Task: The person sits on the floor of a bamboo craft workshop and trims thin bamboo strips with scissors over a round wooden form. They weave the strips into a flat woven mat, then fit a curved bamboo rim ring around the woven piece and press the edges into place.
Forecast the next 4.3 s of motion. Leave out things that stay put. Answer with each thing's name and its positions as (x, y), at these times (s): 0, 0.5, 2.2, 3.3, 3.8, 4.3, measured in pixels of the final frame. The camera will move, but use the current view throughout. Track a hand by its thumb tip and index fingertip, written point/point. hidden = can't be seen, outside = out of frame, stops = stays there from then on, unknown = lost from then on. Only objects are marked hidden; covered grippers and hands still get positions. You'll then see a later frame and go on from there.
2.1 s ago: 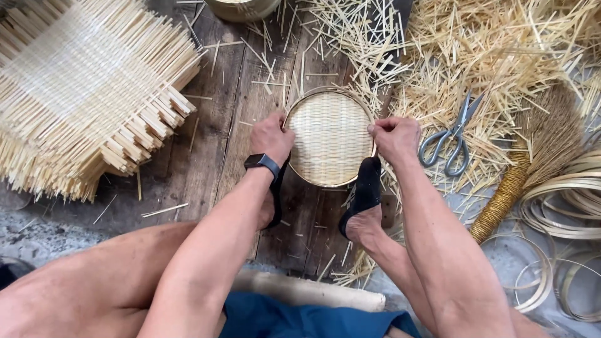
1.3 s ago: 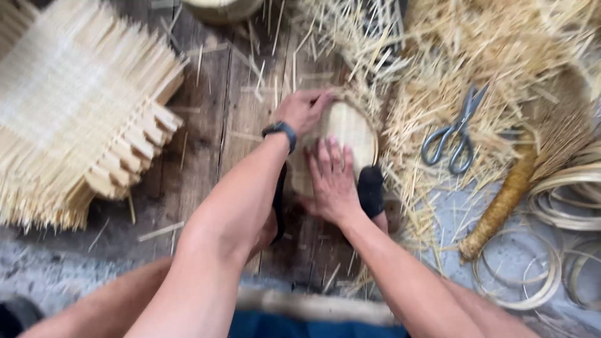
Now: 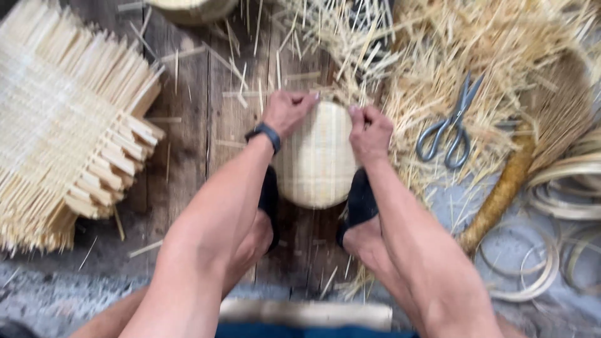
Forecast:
round woven bamboo tray: (317, 153) (324, 148) hidden hidden (303, 144) (298, 157)
dark round wooden form: hidden (325, 144) (312, 135) (321, 171) (449, 189) (410, 193)
left hand: (314, 98)/(311, 114) (267, 76)/(265, 108) (274, 132)/(269, 127) (291, 127)/(293, 140) (243, 161)/(246, 159) (257, 187)/(277, 179)
right hand: (355, 110)/(358, 120) (404, 93)/(377, 115) outside (314, 202)/(343, 153) (479, 218)/(461, 173) (439, 221)/(437, 179)

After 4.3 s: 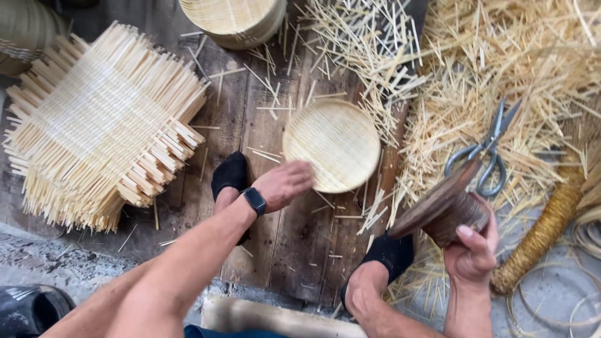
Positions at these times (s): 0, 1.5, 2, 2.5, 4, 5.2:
round woven bamboo tray: (332, 146) outside stops
dark round wooden form: (441, 202) (344, 173) (365, 167) (359, 167) hidden hidden
woven bamboo mat: (101, 115) (101, 115) (101, 115) (101, 115) (354, 159) (346, 148)
bamboo rim ring: (570, 310) (570, 310) (570, 310) (570, 310) (570, 310) (598, 301)
bamboo rim ring: hidden hidden hidden hidden (561, 308) (590, 301)
left hand: (296, 185)/(315, 179) (306, 156)/(305, 146) (187, 146)/(202, 135) (164, 114)/(173, 105) (326, 177)/(308, 153) (326, 167)/(323, 143)
right hand: (469, 231)/(472, 191) (380, 179)/(375, 173) (395, 192)/(382, 202) (393, 197)/(380, 206) (369, 198)/(392, 179) (564, 310)/(577, 312)

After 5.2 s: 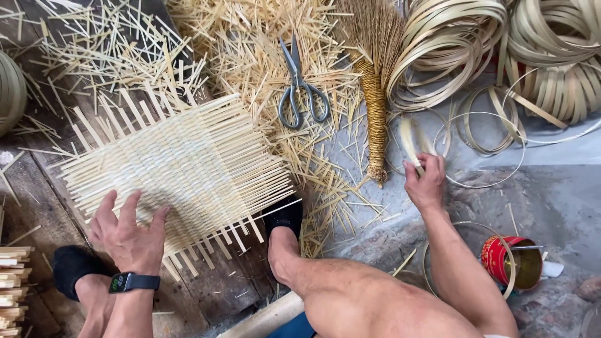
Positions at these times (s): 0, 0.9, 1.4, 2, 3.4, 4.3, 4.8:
woven bamboo mat: (177, 178) (125, 215) (125, 215) (125, 215) (127, 216) (162, 189) (73, 152)
bamboo rim ring: (413, 143) (97, 209) (50, 257) (123, 210) (116, 226) (154, 189) (61, 161)
bamboo rim ring: (418, 143) (282, 93) (304, 106) stops
left hand: (166, 212)/(139, 196) (99, 142)/(143, 132) (82, 191)/(108, 197) (128, 206)/(120, 197) (137, 169)/(123, 159) (161, 141)/(167, 155) (146, 151)/(117, 151)
right hand: (412, 161)/(419, 156) (269, 210)/(253, 205) (199, 100)/(214, 126) (216, 157)/(218, 149) (186, 220)/(168, 168) (180, 135)/(188, 144) (325, 102)/(326, 96)

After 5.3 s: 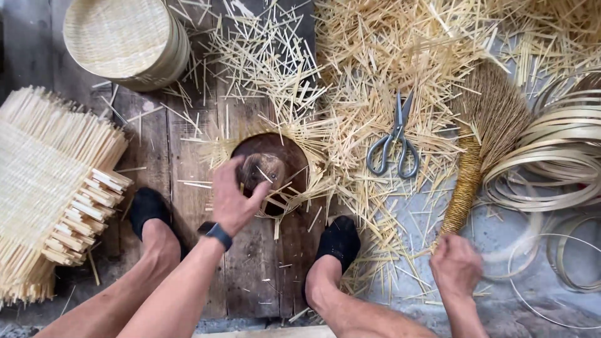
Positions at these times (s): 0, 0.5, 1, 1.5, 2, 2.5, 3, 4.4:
dark round wooden form: (269, 173) (267, 167) (264, 163) (266, 170) (272, 171) (275, 178) (277, 177) (282, 175)
bamboo rim ring: (507, 244) (482, 237) stops
metal scissors: (396, 138) (395, 138) (382, 180) (399, 173) (308, 187) (355, 184) (335, 163) (332, 159)
pile of bamboo offcuts: (390, 70) (390, 70) (390, 70) (404, 40) (402, 58) stops
left hand: (267, 190)/(243, 161) (291, 179)/(253, 143) (282, 171)/(239, 147) (289, 190)/(261, 142) (293, 192)/(263, 147) (293, 198)/(283, 152) (284, 204)/(296, 157) (297, 190)/(273, 143)
right hand: (442, 241)/(444, 239) (387, 167)/(399, 163) (386, 196)/(395, 195) (389, 184)/(402, 197) (303, 197)/(309, 212) (358, 200)/(377, 184) (341, 175)/(362, 168) (345, 174)/(359, 166)

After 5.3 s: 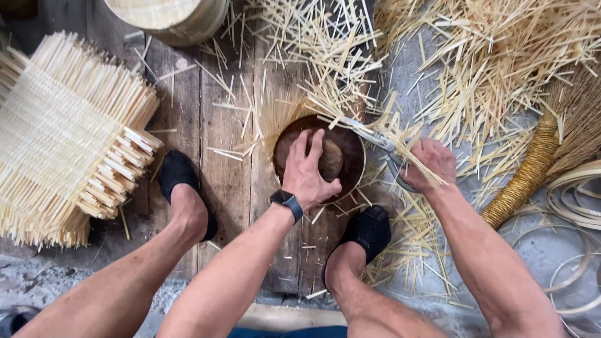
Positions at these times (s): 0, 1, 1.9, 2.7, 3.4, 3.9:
dark round wooden form: (319, 160) (309, 170) (318, 167) (313, 173) (316, 173) (318, 174)
woven bamboo mat: (319, 160) (309, 170) (318, 167) (313, 173) hidden hidden
bamboo rim ring: (319, 160) (309, 170) (318, 167) (313, 173) (316, 173) (318, 174)
metal scissors: (387, 147) (394, 166) (384, 169) (375, 151) (371, 152) (428, 210)
left hand: (334, 183)/(318, 131) (310, 153)/(270, 121) (337, 189)/(314, 135) (310, 203)/(334, 149) (314, 204)/(339, 157) (318, 134)/(306, 122)
right hand: (402, 168)/(415, 152) (397, 177)/(418, 155) (394, 168)/(401, 143) (402, 158)/(407, 152) (375, 168)/(402, 151) (415, 213)/(427, 215)

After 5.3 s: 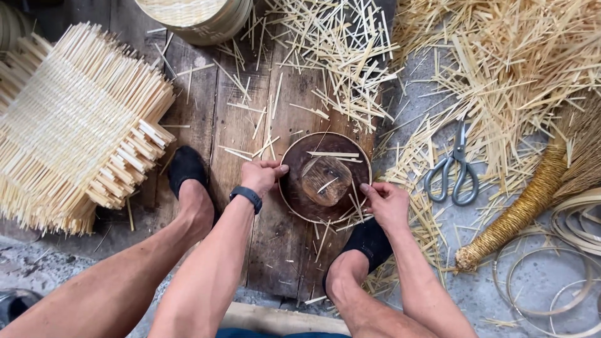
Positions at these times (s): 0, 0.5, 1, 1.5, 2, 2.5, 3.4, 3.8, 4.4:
dark round wooden form: (325, 177) (335, 169) (348, 176) (428, 197) (391, 195) (402, 201) (341, 156) (340, 148) (344, 148)
woven bamboo mat: hidden hidden (340, 164) (300, 163) (269, 51) outside outside stops
bamboo rim ring: (325, 177) (334, 170) (340, 166) (300, 163) (269, 51) outside outside stops
left hand: (286, 168)/(282, 164) (304, 192)/(307, 190) (324, 179)/(322, 156) (279, 140)/(264, 127) (250, 108)/(263, 91) (187, 33)/(204, 25) (287, 146)/(278, 127) (141, 144)/(155, 115) (143, 139)/(161, 124)
right hand: (363, 188)/(367, 189) (359, 197)/(358, 203) (339, 195)/(372, 166) (451, 217)/(443, 185) (418, 209)/(414, 183) (428, 214)/(434, 192) (370, 158)/(367, 153) (360, 167)/(361, 152) (365, 166)/(364, 157)

